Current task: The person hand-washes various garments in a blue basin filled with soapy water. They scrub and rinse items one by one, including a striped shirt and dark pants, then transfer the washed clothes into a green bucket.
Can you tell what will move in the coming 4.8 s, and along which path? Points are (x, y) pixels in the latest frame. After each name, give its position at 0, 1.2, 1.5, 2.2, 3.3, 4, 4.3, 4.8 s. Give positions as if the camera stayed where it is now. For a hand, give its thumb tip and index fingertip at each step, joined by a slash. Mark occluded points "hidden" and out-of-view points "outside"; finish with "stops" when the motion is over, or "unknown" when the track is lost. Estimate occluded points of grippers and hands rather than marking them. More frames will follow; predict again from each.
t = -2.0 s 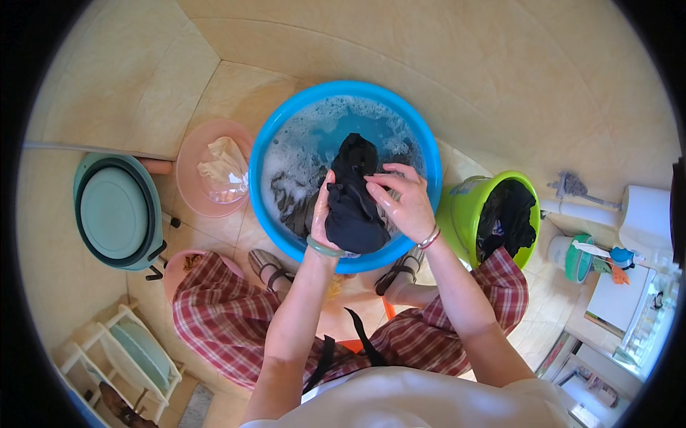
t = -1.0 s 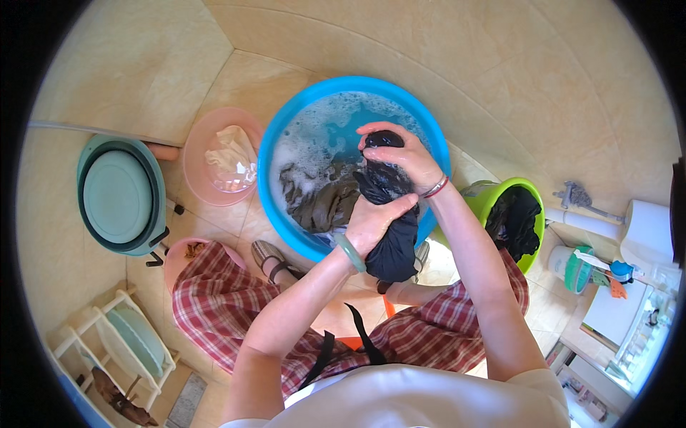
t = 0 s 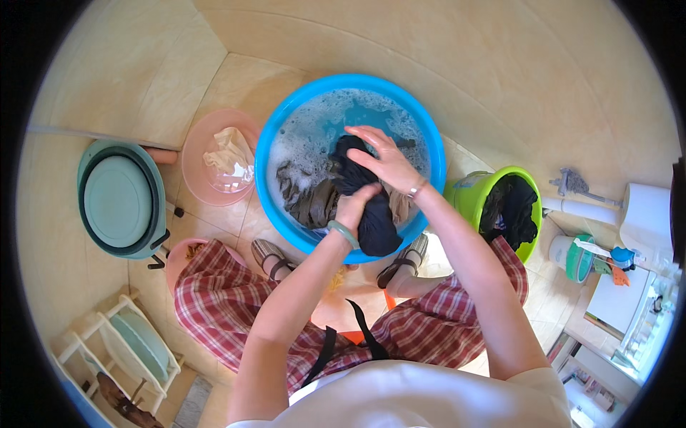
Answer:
black garment: (364, 193) (354, 147) (425, 170) (507, 210) (501, 205) stops
light lavender-gray garment: (398, 205) (398, 205) (398, 205) (398, 205) (388, 205) (407, 120) (362, 138) (347, 136)
left hand: (376, 184)/(379, 182) (361, 155)/(354, 140) (413, 171)/(413, 149) (491, 207)/(487, 186) (343, 178)/(349, 172) (302, 129)/(329, 124) (313, 141)/(301, 133) (349, 167)/(346, 138)
right hand: (351, 160)/(349, 139) (381, 149)/(371, 154) (435, 161)/(435, 135) (496, 237)/(504, 210) (430, 199)/(431, 180) (477, 106)/(475, 69) (404, 134)/(405, 107) (356, 158)/(362, 140)

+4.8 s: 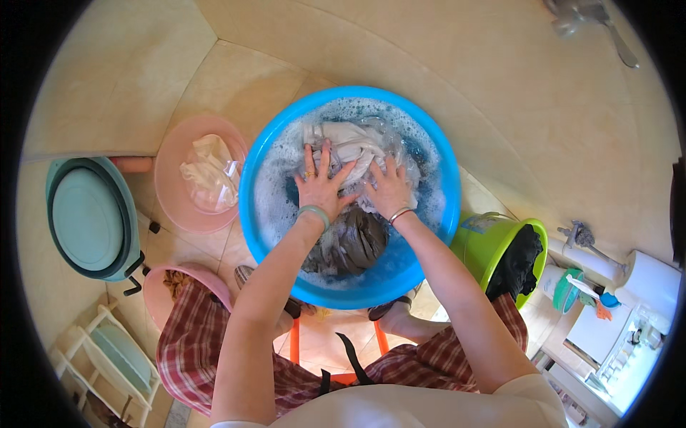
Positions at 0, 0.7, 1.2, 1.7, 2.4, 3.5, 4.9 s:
light lavender-gray garment: (354, 155) (351, 152) (352, 186) (353, 186) (325, 161) (353, 174) (364, 178)
left hand: (354, 197)/(354, 161) (346, 174)/(337, 154) (324, 143)/(366, 141) (326, 160)/(338, 156) (334, 165)/(325, 148) (353, 161)/(352, 161) (375, 165)/(378, 165)
right hand: (363, 185)/(371, 162) (363, 164)/(365, 148) (313, 265)/(297, 245) (361, 163)/(363, 160) (364, 173)/(365, 162) (375, 159)/(383, 158) (387, 163)/(391, 163)

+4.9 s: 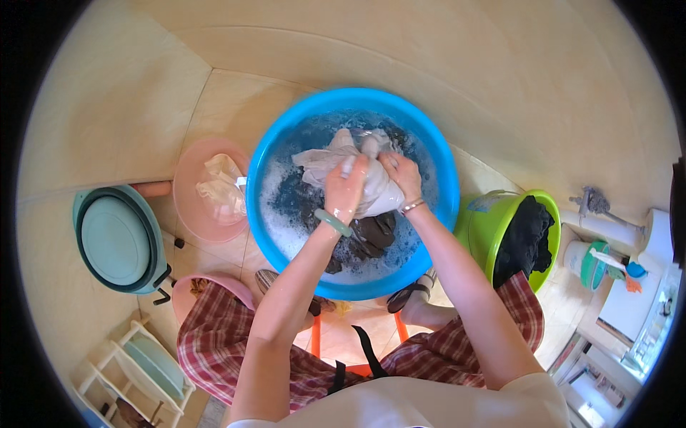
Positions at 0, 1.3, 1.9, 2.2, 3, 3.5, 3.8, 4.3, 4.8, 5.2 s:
light lavender-gray garment: (356, 173) (357, 181) (508, 207) (426, 189) (446, 216) (394, 189) (399, 183) (430, 226) (405, 216) (405, 219)
left hand: (359, 159)/(364, 159) (346, 207)/(336, 189) (310, 148)/(354, 134) (315, 143)/(330, 132) (483, 248)/(531, 134) (335, 158)/(321, 120) (327, 198)/(344, 200) (352, 210)/(366, 197) (358, 243)/(394, 221) (395, 256)/(376, 217)
right hand: (376, 156)/(382, 156) (365, 155)/(369, 147) unknown

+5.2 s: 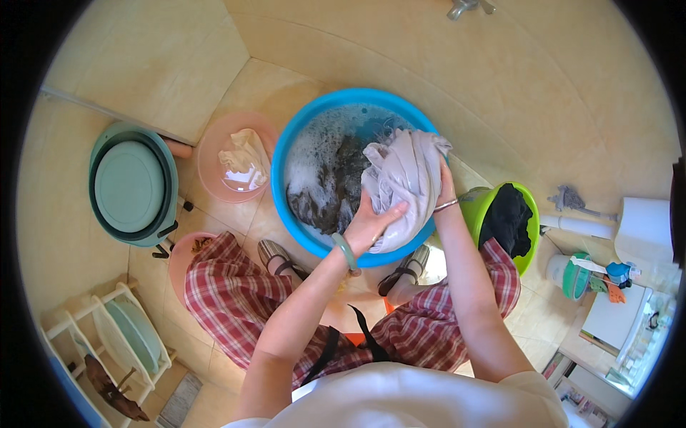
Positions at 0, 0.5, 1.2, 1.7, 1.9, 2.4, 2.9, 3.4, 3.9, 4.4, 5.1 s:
light lavender-gray garment: (405, 184) (398, 175) (389, 176) (393, 182) (398, 180) (403, 178) (385, 175) (387, 178) (398, 168) (405, 174) (381, 187)
left hand: (399, 199)/(383, 181) (412, 217)/(380, 163) (410, 206)/(376, 167) (375, 173)/(395, 161) (376, 183)/(400, 177) (401, 189)/(397, 185) (384, 197)/(373, 194) (383, 177)/(376, 169) (347, 151)/(361, 145) (421, 213)/(443, 205) (410, 257)/(415, 251)
right hand: (433, 153)/(414, 143) (394, 146)/(400, 131) (385, 154)/(402, 121) (440, 139)/(406, 132) (445, 124)/(405, 119) (409, 126)/(403, 121) (387, 138)/(394, 130) (408, 133)/(405, 130) (435, 149)/(435, 140) (410, 138)/(399, 142) (370, 149)/(374, 161)

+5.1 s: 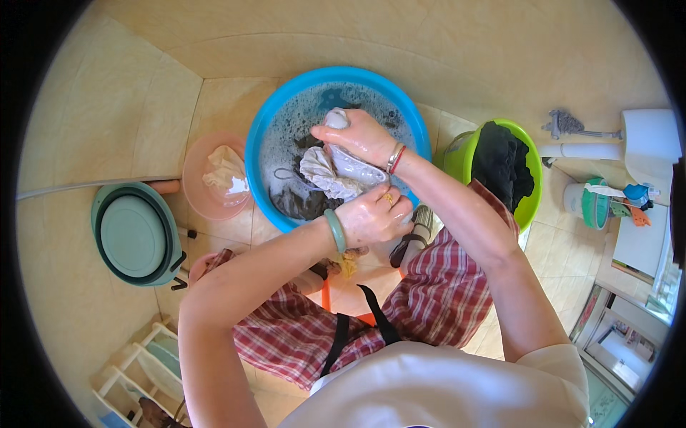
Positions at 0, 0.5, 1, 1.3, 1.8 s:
light lavender-gray garment: (338, 166) (337, 171) (337, 160) (415, 114) (533, 187)
left hand: (391, 229)/(394, 221) (384, 204)/(394, 194) (293, 145)/(295, 141) (354, 97)/(370, 90) (522, 199)/(511, 181)
right hand: (313, 133)/(325, 142) (320, 135)/(326, 139) (364, 108)/(354, 121) (455, 67)/(440, 69) (549, 153)/(549, 153)

